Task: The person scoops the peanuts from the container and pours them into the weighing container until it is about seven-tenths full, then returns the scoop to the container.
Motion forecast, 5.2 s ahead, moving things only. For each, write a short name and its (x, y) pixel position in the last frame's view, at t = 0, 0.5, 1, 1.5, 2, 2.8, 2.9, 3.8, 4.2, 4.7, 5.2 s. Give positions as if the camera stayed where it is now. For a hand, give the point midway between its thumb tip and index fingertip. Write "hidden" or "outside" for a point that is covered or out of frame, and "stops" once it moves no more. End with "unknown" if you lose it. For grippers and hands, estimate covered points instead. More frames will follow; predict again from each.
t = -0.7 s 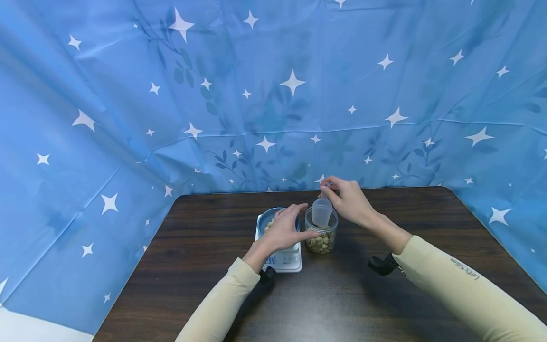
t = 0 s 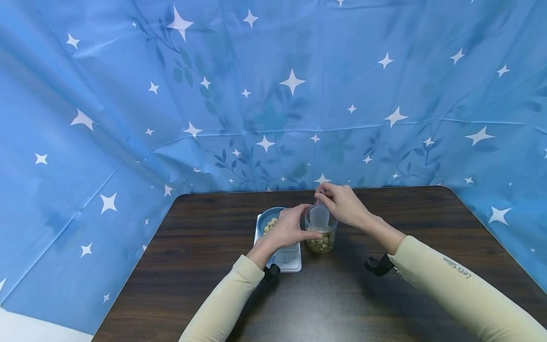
translucent plastic scoop: (320, 215) (319, 215) (320, 216) (324, 213) (321, 216) (321, 210) (321, 210) (324, 208) (327, 205) (328, 203) (327, 201)
right hand: (320, 197) (323, 193) (325, 195) (335, 186) (327, 193) (334, 185) (336, 185) (343, 186) (349, 185) (353, 183) (352, 182)

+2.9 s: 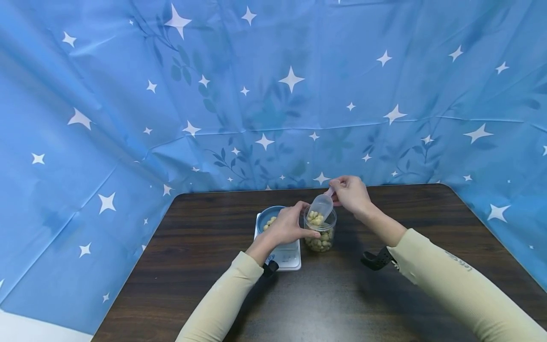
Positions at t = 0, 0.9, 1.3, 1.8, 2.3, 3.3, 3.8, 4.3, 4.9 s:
translucent plastic scoop: (320, 208) (323, 206) (326, 204) (328, 201) (327, 200) (309, 198) (303, 198) (298, 200) (297, 198)
left hand: (320, 221) (320, 221) (320, 221) (320, 221) (317, 219) (281, 219) (278, 223) stops
right hand: (335, 183) (342, 185) (348, 184) (352, 182) (351, 180) (332, 179) (325, 179) (319, 177) (316, 173)

